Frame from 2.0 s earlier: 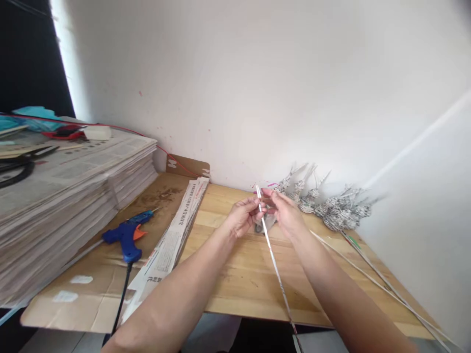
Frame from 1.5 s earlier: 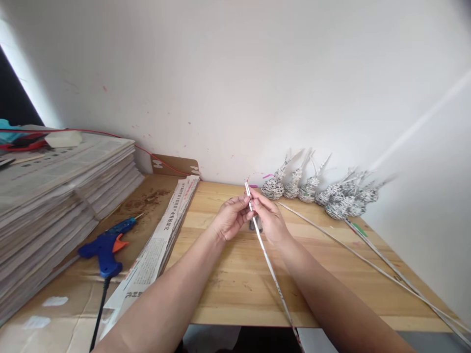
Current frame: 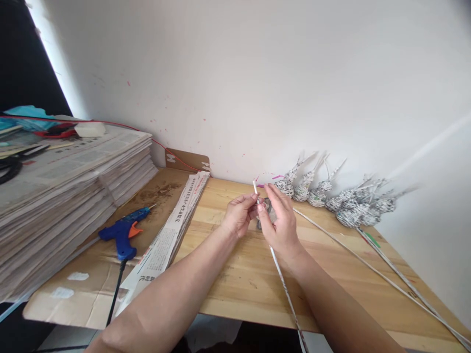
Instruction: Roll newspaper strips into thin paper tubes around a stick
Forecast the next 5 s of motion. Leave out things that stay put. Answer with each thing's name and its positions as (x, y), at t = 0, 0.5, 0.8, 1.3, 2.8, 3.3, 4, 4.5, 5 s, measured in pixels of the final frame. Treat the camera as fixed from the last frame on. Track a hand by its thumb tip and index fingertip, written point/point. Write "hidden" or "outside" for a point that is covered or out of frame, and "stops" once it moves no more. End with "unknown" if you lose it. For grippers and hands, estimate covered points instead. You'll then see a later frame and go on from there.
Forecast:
rolled newspaper tube: (279, 269) (279, 270) (280, 271) (277, 272) (289, 275) (288, 276) (293, 272) stops
left hand: (259, 196)/(259, 196) (263, 199)/(265, 199) (263, 198)/(264, 198) (259, 196)/(259, 197) (258, 194)/(256, 200) (257, 194)/(254, 197) (256, 195)/(255, 197) (251, 190)/(251, 193) (251, 188)/(251, 192)
right hand: (261, 208)/(261, 188) (261, 190)/(256, 190) (293, 135)/(284, 140) (256, 200)/(251, 182) (263, 212)/(258, 218) (264, 210)/(258, 218) (265, 212)/(262, 222) stops

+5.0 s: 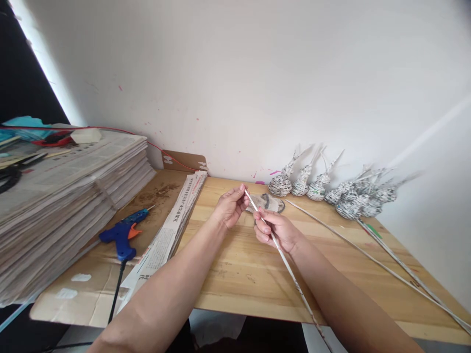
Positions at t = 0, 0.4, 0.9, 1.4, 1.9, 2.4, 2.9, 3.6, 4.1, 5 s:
rolled newspaper tube: (288, 267) (286, 270) (287, 281) (310, 299) (302, 281) (301, 273) (309, 270) (384, 258) (369, 255) (349, 246)
left hand: (246, 185)/(246, 189) (248, 187)/(247, 191) (248, 190)/(248, 189) (246, 191)/(246, 191) (251, 194)/(251, 195) (250, 191)/(248, 193) (244, 189)/(248, 192) (241, 187)/(239, 199) (241, 187)/(240, 200) (242, 188)/(241, 205)
right hand: (258, 209)/(258, 219) (258, 210)/(255, 219) (257, 211)/(257, 221) (257, 211)/(262, 222) (257, 208)/(254, 219) (258, 208)/(261, 221) (265, 209)/(265, 221) (323, 216)/(321, 217) (319, 216)/(317, 214) (302, 199)/(302, 198)

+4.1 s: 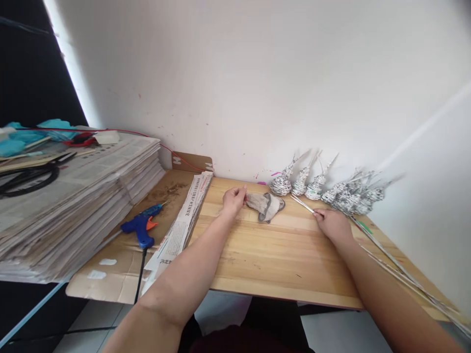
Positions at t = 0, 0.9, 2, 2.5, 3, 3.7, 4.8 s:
rolled newspaper tube: (361, 247) (342, 239) (355, 248) stops
newspaper strip with large red characters: hidden hidden hidden hidden hidden (200, 217) (236, 224)
left hand: (247, 185)/(246, 197) (248, 186)/(247, 201) (252, 206)/(257, 202) (207, 204)/(202, 181) (103, 277)/(93, 300) (181, 249)/(172, 233) (239, 230)/(233, 212)
right hand: (317, 212)/(315, 211) (301, 197)/(301, 197) (235, 217)/(235, 223) unknown

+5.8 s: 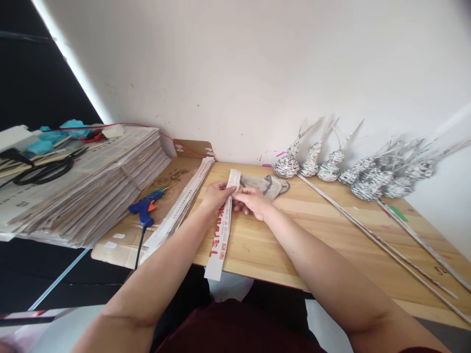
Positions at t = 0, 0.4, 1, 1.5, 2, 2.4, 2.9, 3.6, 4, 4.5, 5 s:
newspaper strip with large red characters: (223, 226) (227, 224) (228, 227) (228, 230) (224, 223) (221, 214) (211, 193) (233, 176) (241, 194) (249, 193) (251, 193)
newspaper strip with black headline and red logo: hidden hidden hidden hidden hidden hidden hidden (198, 197) (204, 205) (184, 198) (185, 200)
right hand: (231, 194)/(235, 197) (240, 181)/(238, 187) (239, 187)/(238, 189) (244, 181)/(250, 189) (250, 180)/(254, 184) (233, 189)/(234, 190) (223, 205)/(222, 205) (249, 178)/(250, 181) (264, 169)/(264, 170) (256, 174)/(256, 178) (252, 176)/(252, 180)

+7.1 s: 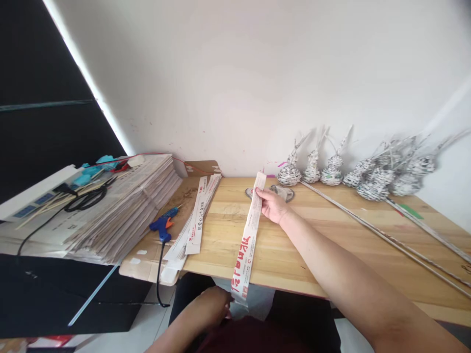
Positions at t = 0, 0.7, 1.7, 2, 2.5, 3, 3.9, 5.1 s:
newspaper strip with large red characters: (248, 238) (253, 247) (241, 258) (243, 257) (253, 248) (252, 254) (248, 251) (250, 247)
small grey cloth: (276, 194) (276, 194) (272, 195) (267, 193) (263, 193) (260, 195) (263, 200) (263, 200)
right hand: (255, 189)/(255, 191) (252, 194)/(252, 203) (261, 195)/(266, 190) (262, 193)/(265, 198) (265, 186)/(266, 196) (262, 184)/(263, 184) (252, 192)/(256, 195) (252, 195)/(255, 198)

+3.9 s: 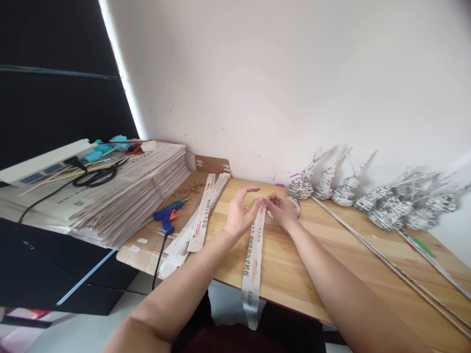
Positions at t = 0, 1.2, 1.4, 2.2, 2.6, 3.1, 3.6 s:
newspaper strip with large red characters: (254, 260) (253, 255) (253, 254) (240, 263) (239, 264) (245, 257) (246, 257)
left hand: (262, 201)/(259, 190) (191, 237)/(200, 232) (186, 239)/(192, 235) (230, 233)/(238, 231) (234, 238)/(242, 231) (230, 248)/(235, 249) (191, 201)/(200, 201)
right hand: (264, 199)/(267, 202) (264, 202)/(266, 205) (263, 202)/(265, 205) (252, 218)/(243, 218) (252, 222)/(250, 224) (255, 212)/(254, 212) (263, 209)/(260, 208)

